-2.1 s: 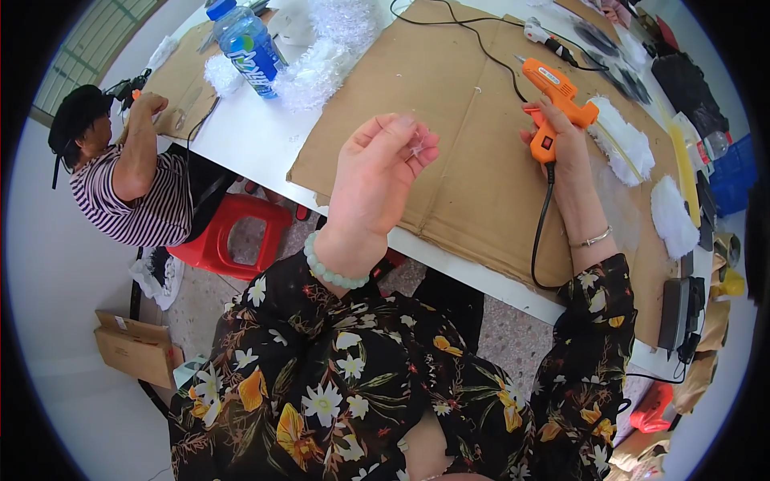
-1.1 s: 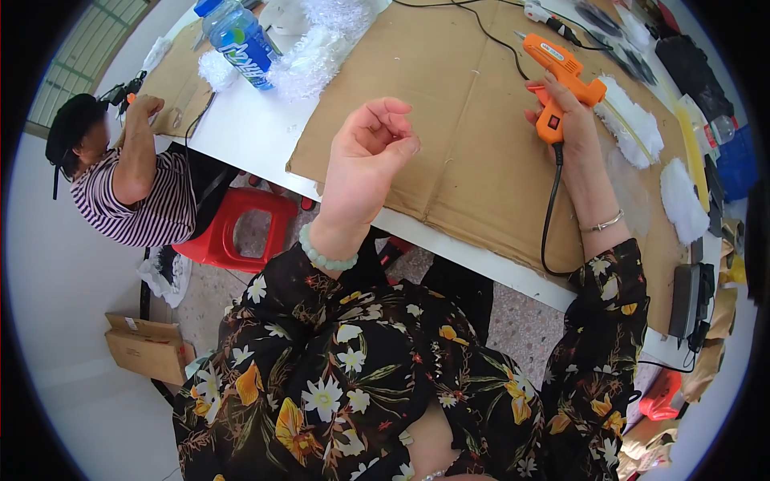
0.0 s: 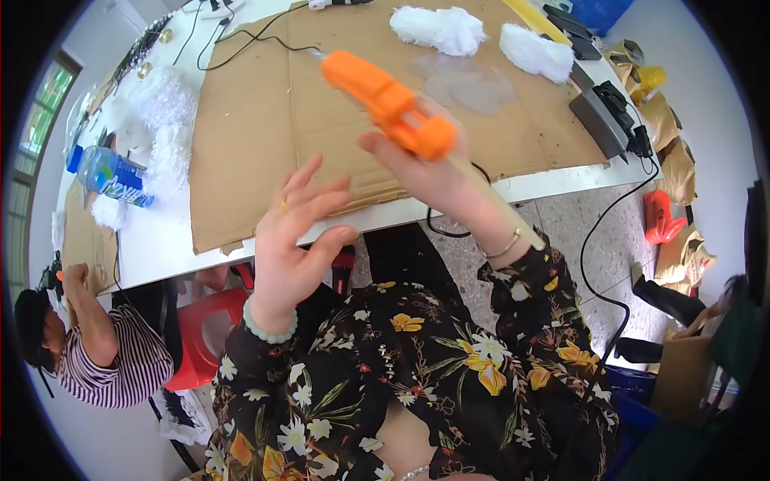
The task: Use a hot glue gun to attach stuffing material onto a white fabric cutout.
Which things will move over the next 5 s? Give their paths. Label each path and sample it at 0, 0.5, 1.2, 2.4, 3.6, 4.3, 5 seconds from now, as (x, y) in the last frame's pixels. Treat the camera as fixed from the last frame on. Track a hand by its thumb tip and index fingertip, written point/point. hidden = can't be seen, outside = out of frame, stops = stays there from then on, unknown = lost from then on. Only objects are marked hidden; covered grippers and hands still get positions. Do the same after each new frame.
orange hot glue gun: (387, 105) (550, 132) (553, 132) (566, 133) stops
white fabric cutout: hidden hidden (453, 28) (295, 96) (344, 117) (306, 117) (310, 147)
left hand: (318, 210)/(330, 184) (323, 101)/(329, 82) (432, 27)/(420, 24) (291, 108)/(279, 94) (331, 120)/(339, 109) (280, 97)/(279, 77) (291, 176)/(291, 170)
right hand: (366, 141)/(381, 117) (539, 131)/(529, 126) (547, 137)/(532, 133) (564, 134)/(546, 128) stops

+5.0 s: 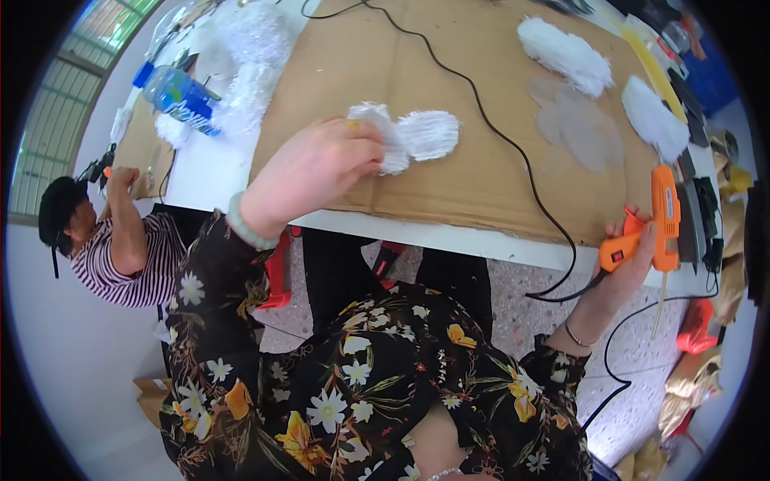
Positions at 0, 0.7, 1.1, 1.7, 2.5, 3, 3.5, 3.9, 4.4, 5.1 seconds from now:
orange hot glue gun: (658, 224) (661, 228) (653, 222) (649, 216) (660, 226) (658, 225) (660, 229) (657, 226) (664, 230) (676, 194)
white fabric cutout: (402, 136) (416, 120) (407, 122) stops
translucent plastic oval: hidden hidden hidden (570, 135) (448, 28) (385, 119) (389, 133) (383, 129) (387, 131) hidden
left hand: (373, 161)/(375, 154) (418, 142)/(449, 129) (432, 109)/(459, 88) (562, 134)/(548, 105) (404, 7)/(426, 1) (358, 106)/(384, 95) (371, 108)/(391, 105) (366, 103)/(387, 93) (370, 108)/(383, 98) (406, 173)/(407, 143)
right hand: (653, 223)/(640, 208) (655, 231)/(642, 213) (649, 224)/(636, 209) (641, 225)/(628, 210) (653, 227)/(641, 210) (654, 227)/(643, 213) (655, 235)/(642, 217) (653, 233)/(641, 217) (656, 238)/(645, 220) (665, 208)/(651, 190)

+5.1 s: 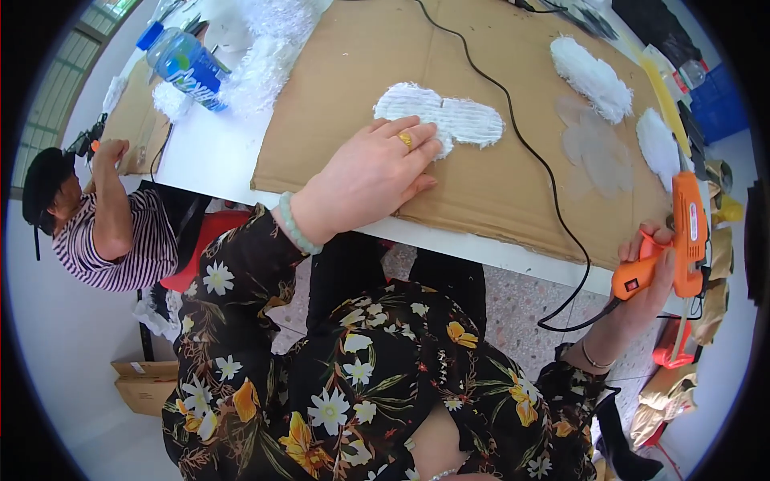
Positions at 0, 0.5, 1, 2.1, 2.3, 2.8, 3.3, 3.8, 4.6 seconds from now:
orange hot glue gun: (681, 240) (519, 101) (513, 105) (481, 96) (487, 96) (492, 95) (507, 99) (521, 103) (534, 107)
left hand: (429, 177)/(434, 146) (439, 175)/(442, 145) (432, 189)/(435, 144) (437, 197)/(441, 158) (437, 193)/(438, 157) (439, 193)/(439, 158) (439, 195)/(438, 162) (439, 194)/(436, 162) (439, 195)/(444, 156)
right hand: (669, 251)/(658, 231) (506, 131)/(507, 122) (503, 132)/(506, 126) (473, 125)/(484, 117) (479, 126)/(490, 115) (485, 123)/(497, 112) (506, 128)/(514, 116) (516, 133)/(521, 112) (528, 136)/(533, 115)

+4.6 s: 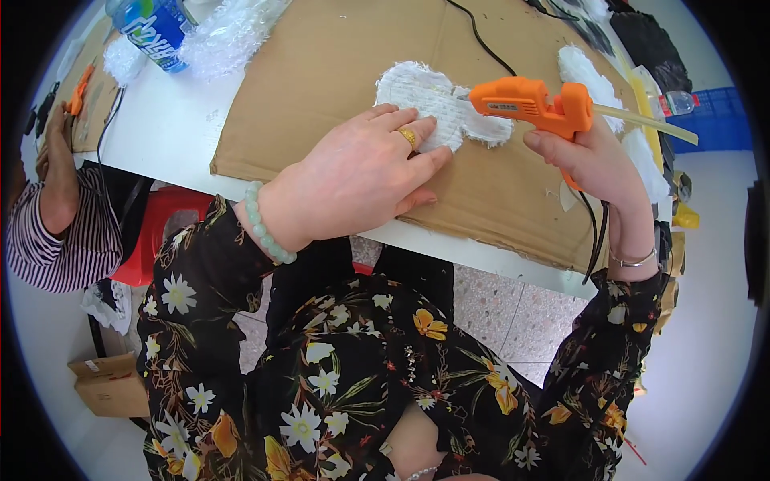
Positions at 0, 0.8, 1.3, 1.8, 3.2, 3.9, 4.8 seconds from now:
orange hot glue gun: (537, 109) (553, 119) (559, 122) (576, 122) (586, 123) (555, 149) (536, 134)
right hand: (528, 140)/(530, 117) (546, 147)/(546, 123) (553, 147)/(555, 130) (569, 147)/(567, 147) (571, 136)/(559, 130) (544, 173)/(547, 163) (526, 157)/(536, 160)

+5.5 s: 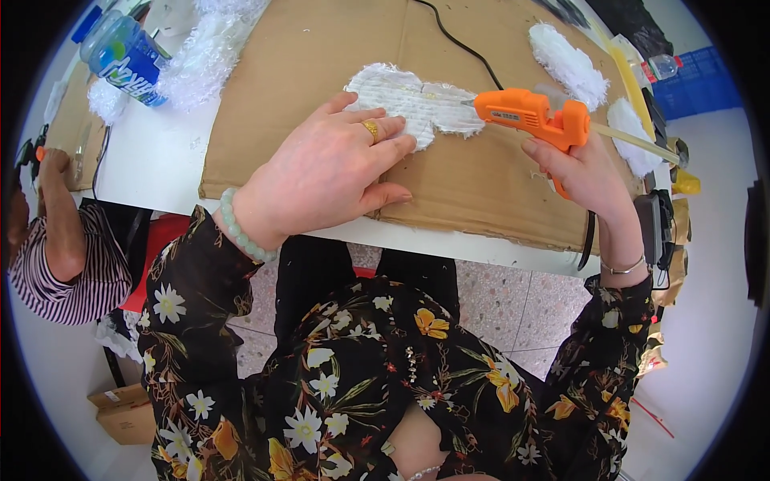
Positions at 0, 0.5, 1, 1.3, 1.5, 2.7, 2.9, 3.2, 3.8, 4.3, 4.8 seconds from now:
orange hot glue gun: (537, 121) (528, 82) (508, 83) (505, 83) (506, 83) (507, 85) (509, 83) (531, 87) (528, 88) (526, 88) (544, 89)
white fabric cutout: (410, 103) (417, 105) (408, 110) (406, 111) (410, 114) (423, 121) (425, 120) (431, 115) (442, 117) (427, 126) (432, 124)
left hand: (399, 189)/(403, 141) (411, 173)/(410, 134) (379, 57)/(378, 51) (385, 71)/(388, 74) (385, 89)/(386, 86) (418, 117)/(421, 95) (413, 131)/(414, 103) (432, 132)/(418, 102) (455, 111)/(479, 69) (476, 106)/(497, 65) (442, 83)/(478, 42)
right hand: (531, 147)/(539, 138) (513, 94)/(498, 102) (497, 85)/(477, 86) (494, 86)/(473, 87) (493, 85)/(473, 89) (494, 81)/(470, 91) (498, 79)/(475, 88) (521, 82)/(499, 87) (518, 82)/(495, 91) (517, 82)/(495, 91) (540, 85)/(513, 83)

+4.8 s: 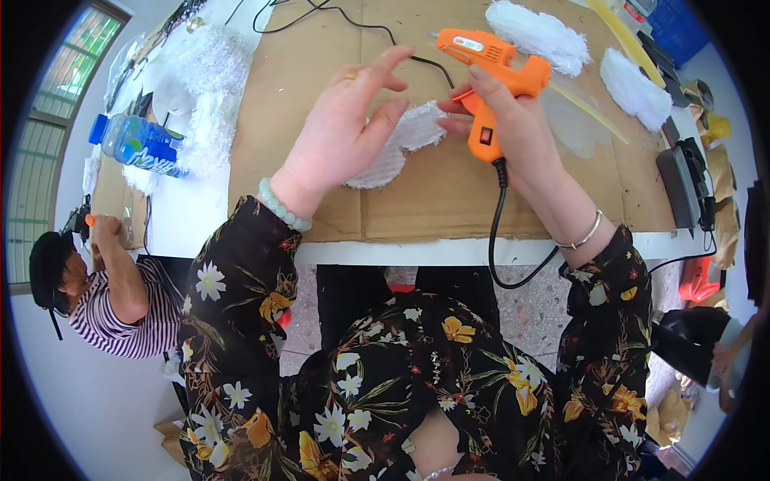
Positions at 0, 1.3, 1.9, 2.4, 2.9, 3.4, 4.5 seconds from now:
orange hot glue gun: (491, 71) (502, 119) (504, 121) (502, 124) (504, 120) (507, 120) (500, 125)
left hand: (392, 103)/(407, 54) (385, 117)/(420, 70) (397, 116)/(423, 76) (396, 114)/(421, 78) (396, 115)/(423, 78) (395, 113)/(420, 76) (382, 135)/(419, 96)
right hand: (480, 69)/(463, 77) (488, 143)/(493, 135) (491, 144)/(501, 141) (495, 146)/(504, 140) (496, 143)/(507, 142) (500, 146)/(509, 140) (495, 151)/(503, 142)

